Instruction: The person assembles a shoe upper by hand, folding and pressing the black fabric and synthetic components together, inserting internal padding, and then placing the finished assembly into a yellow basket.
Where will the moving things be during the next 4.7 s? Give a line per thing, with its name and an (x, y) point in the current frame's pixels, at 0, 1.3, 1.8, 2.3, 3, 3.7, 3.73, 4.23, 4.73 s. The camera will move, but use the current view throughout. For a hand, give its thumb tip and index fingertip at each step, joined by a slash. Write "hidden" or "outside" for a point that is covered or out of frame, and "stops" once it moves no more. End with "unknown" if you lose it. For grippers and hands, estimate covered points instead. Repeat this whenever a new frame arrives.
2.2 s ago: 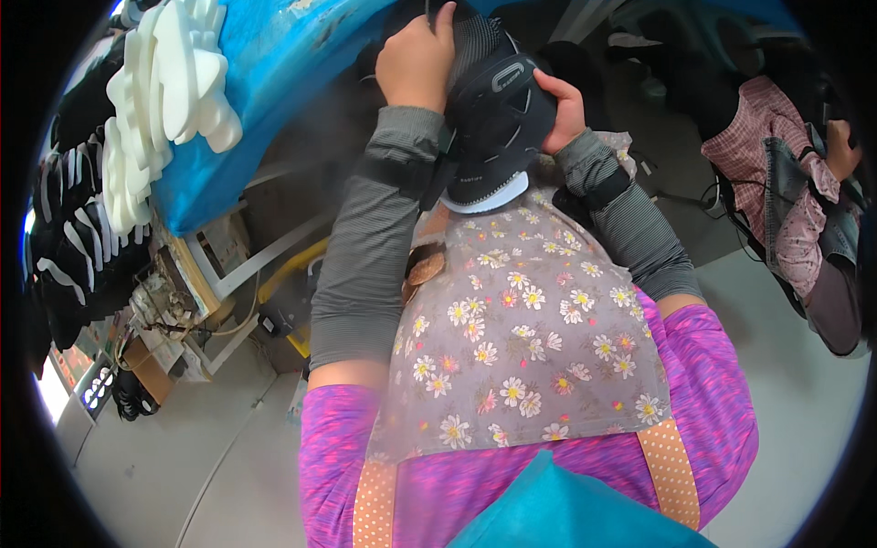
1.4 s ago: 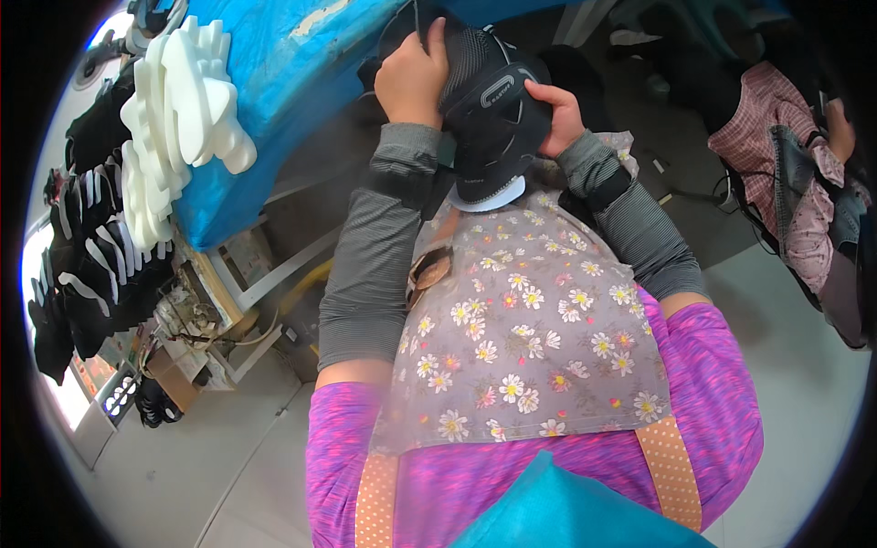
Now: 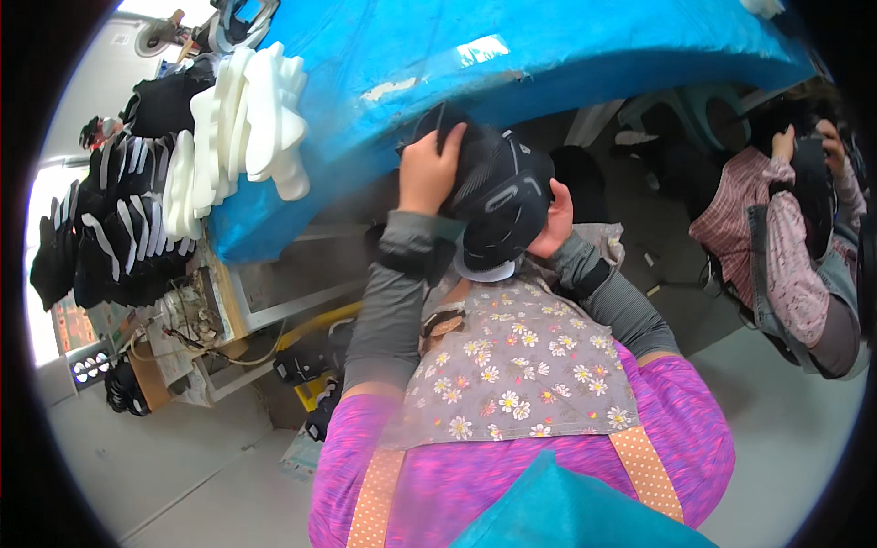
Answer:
black shoe upper: (493, 192) hidden (494, 282) (494, 232) (508, 245) (516, 242) (517, 244) (527, 241) hidden
left hand: (459, 128)/(450, 140) (338, 153)/(259, 94) (450, 143)/(427, 136) (419, 121)/(402, 130) (447, 134)/(433, 148) (451, 151)/(443, 167) (452, 154)/(445, 170) (455, 165)/(447, 184) (451, 171)/(407, 152)

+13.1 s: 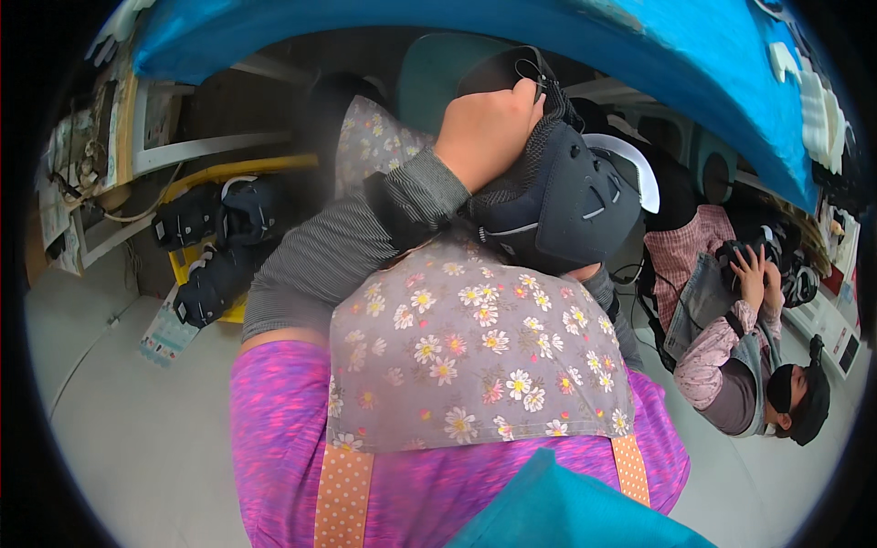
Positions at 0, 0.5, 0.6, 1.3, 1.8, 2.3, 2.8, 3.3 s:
black shoe upper: (562, 178) (563, 186) (564, 186) (578, 193) (589, 207) (580, 200) (542, 182) (524, 195)
left hand: (543, 105)/(518, 107) (534, 100)/(515, 91) (524, 86)/(488, 62) (538, 265)/(546, 229) (546, 275)/(557, 237) (544, 267)/(555, 225) (494, 222)/(530, 172) (484, 246)/(514, 190)

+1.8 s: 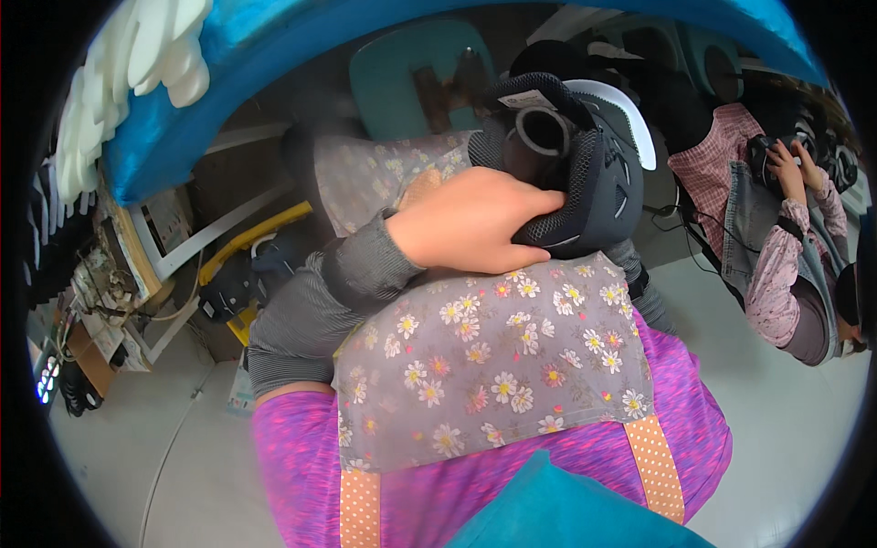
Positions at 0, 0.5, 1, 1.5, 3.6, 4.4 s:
black shoe upper: (569, 164) (558, 160) (510, 155) (502, 174) (522, 130) (536, 128)
left hand: (543, 256)/(544, 210) (540, 247)/(542, 195) (456, 227)/(483, 156) (460, 251)/(481, 177) (422, 166)/(480, 119) (451, 125)/(489, 117)
right hand: (592, 163)/(564, 120) (563, 165)/(539, 124) (519, 173)/(504, 136) (516, 187)/(500, 156) (597, 156)/(611, 162) (532, 172)/(526, 157)

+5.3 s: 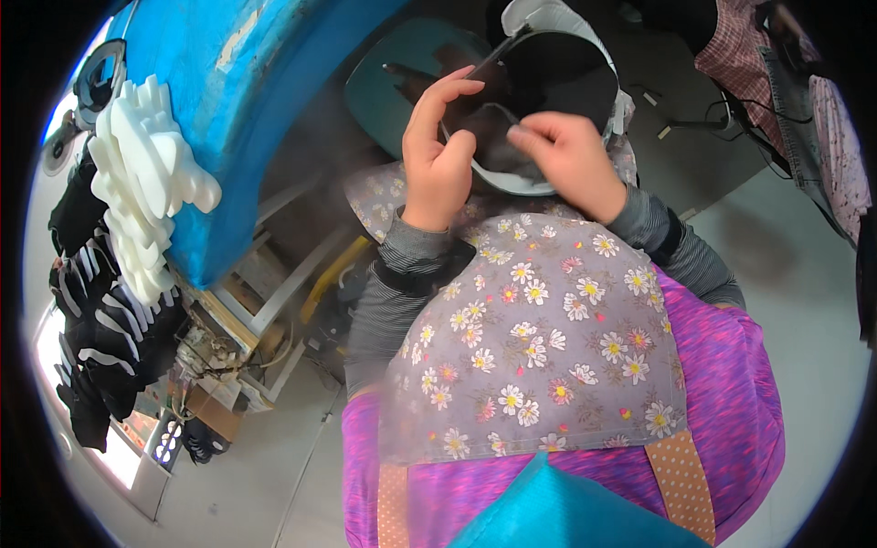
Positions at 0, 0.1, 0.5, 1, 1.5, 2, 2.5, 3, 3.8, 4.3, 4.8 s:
black shoe upper: (528, 103) (550, 100) (535, 97) (534, 97) (536, 79) (505, 157) (506, 144) (508, 150) (504, 160) (502, 158) (494, 159)
left hand: (467, 137)/(481, 85) (477, 137)/(493, 87) (472, 111)/(478, 66) (472, 106)/(479, 65) (495, 120)/(442, 57) (441, 181)/(411, 100) (446, 193)/(414, 112) (445, 193)/(427, 114) (444, 189)/(443, 125) (433, 167)/(432, 130) (426, 150)/(419, 132)
right hand: (517, 135)/(522, 138) (528, 120)/(528, 125) (519, 156)/(512, 144) (512, 161)/(514, 149) (497, 129)/(505, 126) (478, 137)/(460, 130) (480, 195)/(477, 178) (450, 169)/(463, 158) (463, 151)/(476, 140) (474, 158)/(490, 150) (463, 136)/(482, 120)

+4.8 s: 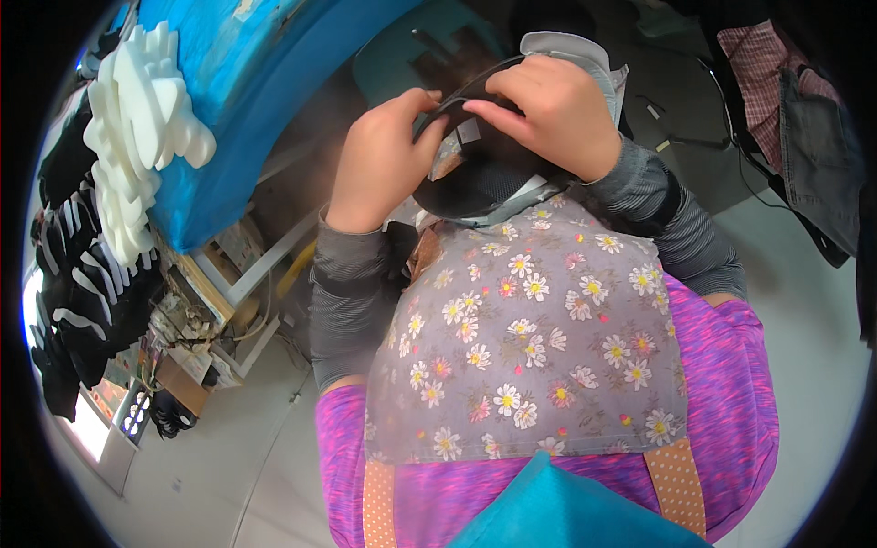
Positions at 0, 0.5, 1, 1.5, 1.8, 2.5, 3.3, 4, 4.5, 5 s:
black shoe upper: (507, 140) (503, 139) (496, 142) (496, 140) (494, 142) (496, 127) (455, 150) (304, 142) (377, 228) (382, 215)
left hand: (437, 122)/(432, 104) (436, 124)/(441, 101) (442, 126)/(427, 109) (449, 124)/(451, 101) (448, 120)/(452, 100) (454, 114)/(433, 105) (419, 124)/(392, 133) (300, 230)/(289, 203) (343, 213)/(324, 190) (393, 179)/(384, 180)
right hand: (479, 112)/(501, 99) (488, 119)/(495, 107) (498, 123)/(512, 107) (506, 103)/(511, 94) (502, 112)/(510, 105) (510, 64)/(533, 55) (439, 80)/(454, 63) (426, 109)/(438, 13) (404, 176)/(370, 150) (426, 148)/(404, 126)

